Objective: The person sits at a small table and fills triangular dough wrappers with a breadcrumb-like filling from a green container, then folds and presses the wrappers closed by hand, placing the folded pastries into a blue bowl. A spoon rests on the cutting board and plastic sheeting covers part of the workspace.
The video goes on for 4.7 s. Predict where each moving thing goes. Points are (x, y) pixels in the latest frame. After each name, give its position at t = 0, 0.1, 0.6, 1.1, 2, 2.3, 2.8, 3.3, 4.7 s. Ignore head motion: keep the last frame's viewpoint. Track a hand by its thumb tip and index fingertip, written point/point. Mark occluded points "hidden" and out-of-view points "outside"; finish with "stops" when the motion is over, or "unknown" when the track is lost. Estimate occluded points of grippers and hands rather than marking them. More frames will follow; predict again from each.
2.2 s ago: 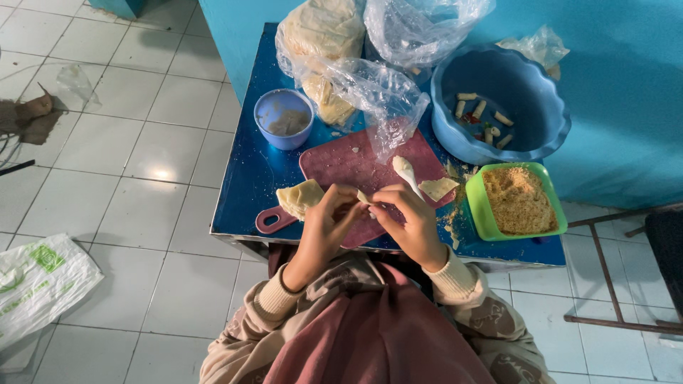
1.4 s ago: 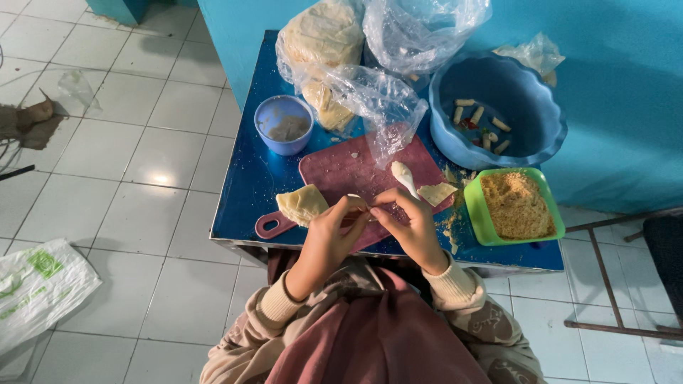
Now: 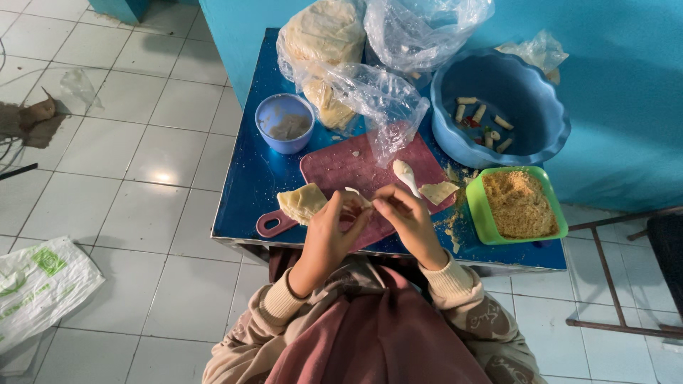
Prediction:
triangular dough wrapper: (363, 199) (365, 198) (363, 203) (369, 212) (369, 203) (376, 201) (370, 201) (376, 201) (386, 203)
triangular dough wrapper: hidden hidden hidden hidden hidden (359, 188) (356, 186) (362, 190) (323, 195)
left hand: (369, 215)/(357, 203) (363, 208)/(357, 198) (359, 207)/(356, 199) (370, 219)/(364, 208) (353, 206)/(351, 196) (369, 212)/(364, 199) (362, 208)/(362, 200) (363, 205)/(363, 198) (378, 225)/(377, 208)
right hand: (376, 204)/(374, 203) (383, 200)/(377, 200) (378, 218)/(376, 212) (377, 208)/(375, 198) (382, 204)/(384, 191) (378, 206)/(379, 188) (381, 204)/(375, 202) (388, 191)/(384, 190) (409, 191)/(415, 175)

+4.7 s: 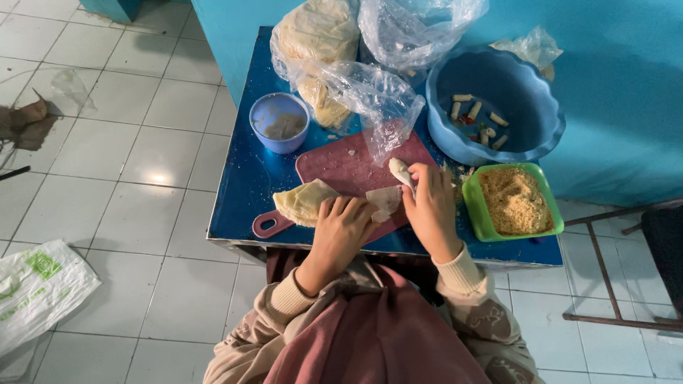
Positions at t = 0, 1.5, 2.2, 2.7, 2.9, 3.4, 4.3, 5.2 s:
white plastic spoon: (404, 176) (393, 181) (387, 190) (405, 173) stops
left hand: (375, 223)/(374, 206) (367, 220)/(370, 209) (367, 222)/(370, 207) (366, 221)/(367, 208) (364, 222)/(368, 207) (363, 222)/(363, 210) (358, 219)/(349, 206) (359, 217)/(351, 209)
right hand: (406, 189)/(411, 173) (404, 200)/(386, 183) (396, 206)/(380, 193) (415, 189)/(412, 186) (414, 204)/(406, 192) (488, 204)/(493, 188) (424, 192)/(426, 196) (375, 216)/(380, 205)

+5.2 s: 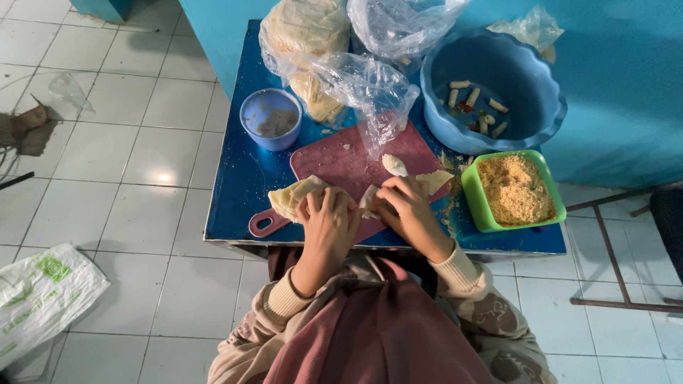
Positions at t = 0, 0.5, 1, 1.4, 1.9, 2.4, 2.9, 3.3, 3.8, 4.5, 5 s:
triangular dough wrapper: (371, 202) (380, 202) (377, 202) (376, 200) (375, 197) (376, 197) (375, 192) (377, 193) (374, 192) (375, 192) (370, 186)
triangular dough wrapper: (309, 188) (309, 188) (309, 188) (309, 188) (309, 188) (309, 188) (309, 188) (309, 188) (309, 188) (309, 188) (326, 195)
left hand: (358, 211)/(350, 203) (372, 203)/(366, 200) (373, 209)/(371, 197) (374, 208)/(366, 197) (366, 219)/(373, 201) (375, 209)/(365, 198) (371, 198)/(367, 185) (367, 209)/(372, 184) (369, 201)/(366, 192) (361, 205)/(366, 187) (316, 193)/(316, 173)
right hand: (375, 209)/(379, 198) (395, 204)/(398, 195) (388, 202)/(386, 192) (386, 210)/(380, 200) (383, 220)/(378, 209) (386, 204)/(385, 196) (386, 204)/(385, 194) (383, 208)/(381, 197) (393, 205)/(387, 191) (389, 203)/(382, 185) (379, 198)/(373, 181)

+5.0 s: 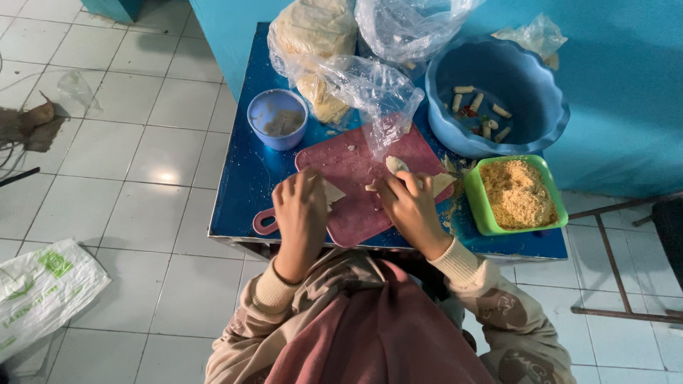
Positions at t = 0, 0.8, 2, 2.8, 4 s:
white plastic spoon: (399, 167) (401, 170) (385, 175) (384, 178) (405, 176)
triangular dough wrapper: (372, 188) hidden (479, 90) stops
triangular dough wrapper: (331, 193) (381, 196) (378, 199) stops
left hand: (319, 193)/(320, 174) (378, 197)/(381, 184) (367, 215)/(372, 197) stops
right hand: (381, 200)/(376, 183) (408, 177)/(413, 151) (400, 197)/(380, 179) (397, 200)/(381, 183) (486, 178)/(489, 173)

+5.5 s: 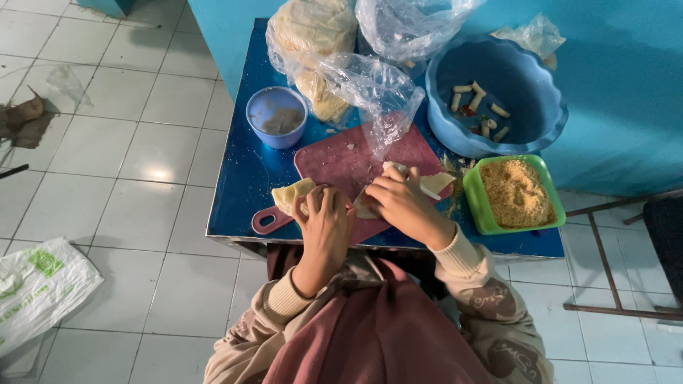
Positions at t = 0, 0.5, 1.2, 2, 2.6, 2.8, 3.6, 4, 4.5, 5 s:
triangular dough wrapper: (365, 205) (364, 202) (368, 202) (370, 201) (367, 196) (367, 194) (370, 191) (369, 194) (369, 189) (362, 187)
left hand: (354, 212)/(347, 203) (355, 215)/(346, 203) (360, 210)/(350, 198) (365, 208)/(362, 198) (366, 214)/(364, 201) (360, 208)/(360, 195) (364, 201)/(365, 180) (362, 204)/(364, 184) (356, 205)/(363, 188) (335, 196)/(342, 175)
right hand: (371, 206)/(368, 197) (369, 211)/(371, 202) (383, 204)/(388, 197) (375, 204)/(376, 193) (370, 221)/(366, 208) (370, 224)/(371, 204) (371, 210)/(371, 195) (377, 206)/(373, 194) (376, 207)/(372, 193) (378, 201)/(369, 178)

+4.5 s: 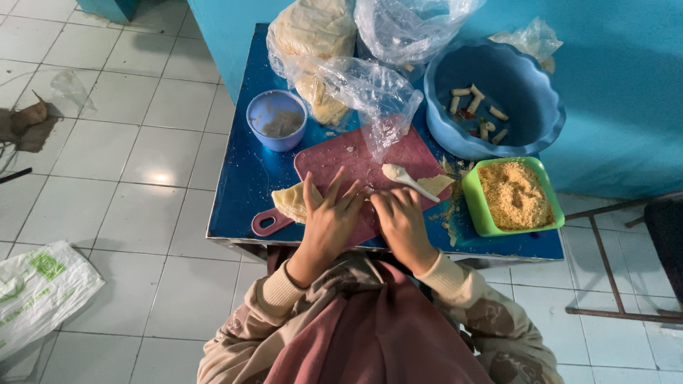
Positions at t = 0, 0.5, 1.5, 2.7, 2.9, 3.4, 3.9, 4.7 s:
white plastic spoon: (406, 179) (406, 179) (406, 179) (406, 179) (401, 177) (386, 180) (386, 178) (405, 168)
triangular dough wrapper: (369, 192) (362, 190) (506, 105) (484, 130) stops
triangular dough wrapper: hidden hidden (308, 197) (367, 199) (375, 200) stops
triangular dough wrapper: hidden hidden hidden (312, 177) (321, 186) stops
left hand: (356, 207)/(363, 190) (335, 199)/(341, 177) (324, 188)/(321, 184) (316, 184)/(314, 179) (357, 206)/(359, 191) (362, 220)/(370, 202) stops
right hand: (376, 209)/(372, 195) (378, 204)/(369, 180) (452, 150)/(464, 122) (388, 199)/(399, 197) (404, 186)/(410, 170) (407, 197)/(388, 182) (395, 195)/(383, 180) (413, 184)/(411, 180)

